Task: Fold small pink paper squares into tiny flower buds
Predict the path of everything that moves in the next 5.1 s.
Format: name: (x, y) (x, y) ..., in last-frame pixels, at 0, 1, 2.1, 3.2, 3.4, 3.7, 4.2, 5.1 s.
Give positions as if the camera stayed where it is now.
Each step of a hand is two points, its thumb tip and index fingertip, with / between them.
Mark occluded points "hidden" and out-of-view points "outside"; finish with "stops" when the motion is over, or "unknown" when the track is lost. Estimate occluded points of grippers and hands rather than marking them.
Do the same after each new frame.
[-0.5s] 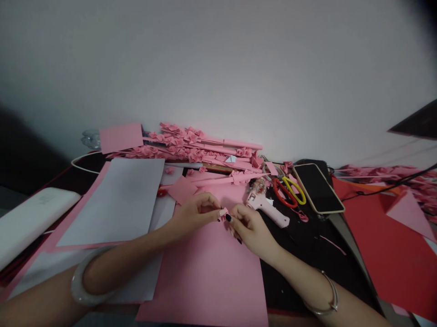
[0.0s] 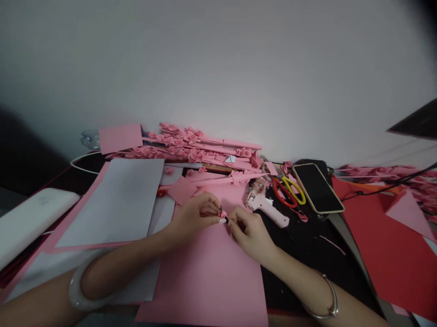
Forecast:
left hand: (224, 220)/(219, 212) (223, 218)/(219, 213) (226, 221)/(223, 218) (230, 226)/(221, 223) stops
right hand: (231, 221)/(234, 231) (233, 220)/(232, 227) (231, 220)/(230, 224) (226, 215)/(233, 223) stops

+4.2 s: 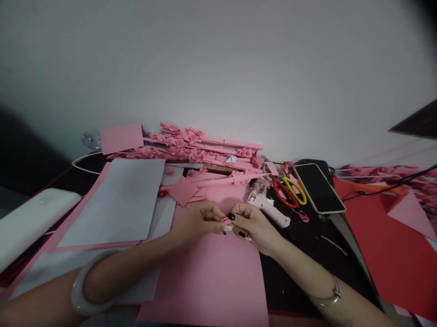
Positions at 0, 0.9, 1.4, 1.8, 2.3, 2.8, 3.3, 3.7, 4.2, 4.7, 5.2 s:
left hand: (230, 229)/(222, 223) (231, 229)/(224, 224) (224, 227)/(222, 226) (225, 228)/(222, 228) (224, 227)/(221, 231) (224, 226)/(221, 228) (225, 224)/(222, 224) (223, 225)/(221, 224) stops
right hand: (230, 215)/(236, 222) (231, 217)/(236, 225) (224, 222)/(231, 222) (227, 221)/(230, 221) (226, 218)/(234, 226) (227, 219)/(233, 223) (236, 211)/(235, 224) (228, 221)/(230, 227) (228, 220)/(233, 227) (225, 222)/(233, 226) (223, 222)/(234, 226)

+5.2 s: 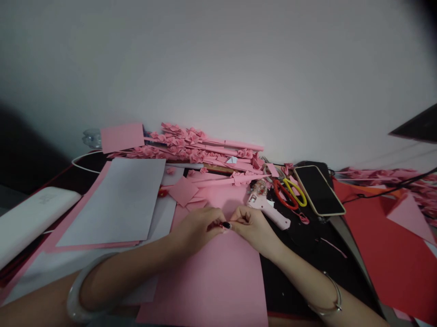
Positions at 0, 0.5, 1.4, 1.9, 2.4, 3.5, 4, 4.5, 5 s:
left hand: (222, 227)/(221, 229) (220, 226)/(223, 227) (229, 225)/(227, 222) (225, 223)/(226, 228) (226, 230)/(223, 225) stops
right hand: (223, 223)/(234, 227) (224, 224)/(234, 227) (227, 216)/(236, 224) (230, 213)/(234, 217) (228, 221)/(234, 228) (226, 220)/(234, 225) (224, 221)/(234, 224) (225, 221)/(235, 225) (226, 222)/(231, 222)

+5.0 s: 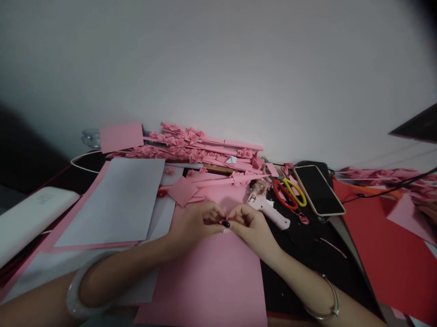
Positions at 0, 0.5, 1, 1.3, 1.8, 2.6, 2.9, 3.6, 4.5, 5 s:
small folded pink paper bud: (225, 222) (224, 227) (225, 227) (226, 227) (226, 228) (221, 211) (220, 209) (214, 197) (217, 205) (219, 209)
pale pink hot glue gun: (264, 205) (264, 205) (264, 205) (264, 205) (264, 205) (260, 201) (260, 202) (270, 192) (265, 200) (259, 206)
left hand: (226, 230)/(222, 223) (226, 230)/(222, 226) (226, 232)/(223, 225) (227, 232)/(223, 225) (227, 233)/(223, 225) (224, 218)/(219, 210) (223, 216)/(221, 207) (218, 198)/(215, 200) (221, 210)/(219, 205) (223, 215)/(220, 209)
right hand: (226, 222)/(230, 222) (228, 222)/(234, 229) (227, 218)/(237, 226) (224, 217)/(236, 226) (224, 219)/(238, 228) (260, 198)/(259, 188) (262, 209)/(266, 189) (269, 199)/(271, 197) (267, 210)/(265, 225) (262, 214)/(261, 231)

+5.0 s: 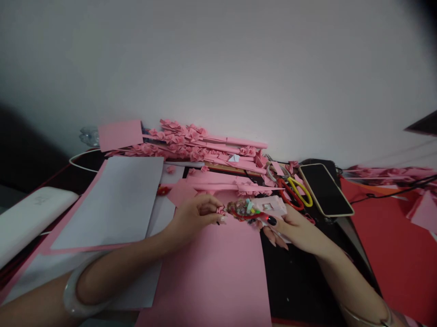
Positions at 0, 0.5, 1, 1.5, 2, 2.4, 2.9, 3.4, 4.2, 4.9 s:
small folded pink paper bud: (221, 211) (221, 212) (219, 210) (219, 208) (214, 192) (213, 184) (219, 194) (231, 223) (231, 227) (230, 229)
pale pink hot glue gun: (264, 209) (263, 210) (258, 212) (279, 189) (275, 188) (274, 206) (270, 212) (277, 212) stops
pink paper stem with a few buds: (230, 187) (230, 187) (230, 187) (230, 187) (222, 176) (221, 169) (221, 172) stops
left hand: (225, 217)/(222, 211) (225, 217)/(221, 212) (222, 215)/(220, 211) (222, 213)/(219, 210) (221, 194)/(215, 197) (219, 188)/(218, 189) (224, 199)/(219, 199) (233, 229)/(231, 224) (234, 234)/(230, 227) (235, 236)/(230, 233)
right hand: (267, 218)/(266, 235) (266, 218)/(270, 240) (259, 223)/(270, 239) (272, 199)/(272, 195) (267, 197)/(267, 188) (278, 216)/(279, 206) (281, 219)/(279, 206) (243, 228)/(237, 223) (241, 227)/(235, 227) (241, 230)/(235, 230)

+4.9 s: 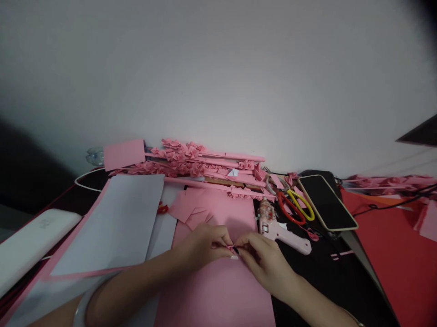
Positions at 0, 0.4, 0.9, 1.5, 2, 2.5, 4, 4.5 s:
small folded pink paper bud: (231, 248) (231, 249) (232, 248) (229, 237) (229, 238) (228, 231) (231, 235) (233, 239)
left hand: (235, 256)/(230, 253) (236, 258)/(230, 255) (234, 255)/(229, 253) (232, 243)/(227, 242) (231, 242)/(227, 241) (230, 237)/(225, 235) (233, 242)/(237, 234) (234, 244)/(242, 240)
right hand: (242, 249)/(235, 250) (243, 249)/(237, 251) (241, 248)/(236, 251) (312, 195)/(338, 185) (311, 199)/(334, 192) (280, 212)/(274, 216) (242, 241)/(237, 241) (243, 241)/(239, 243)

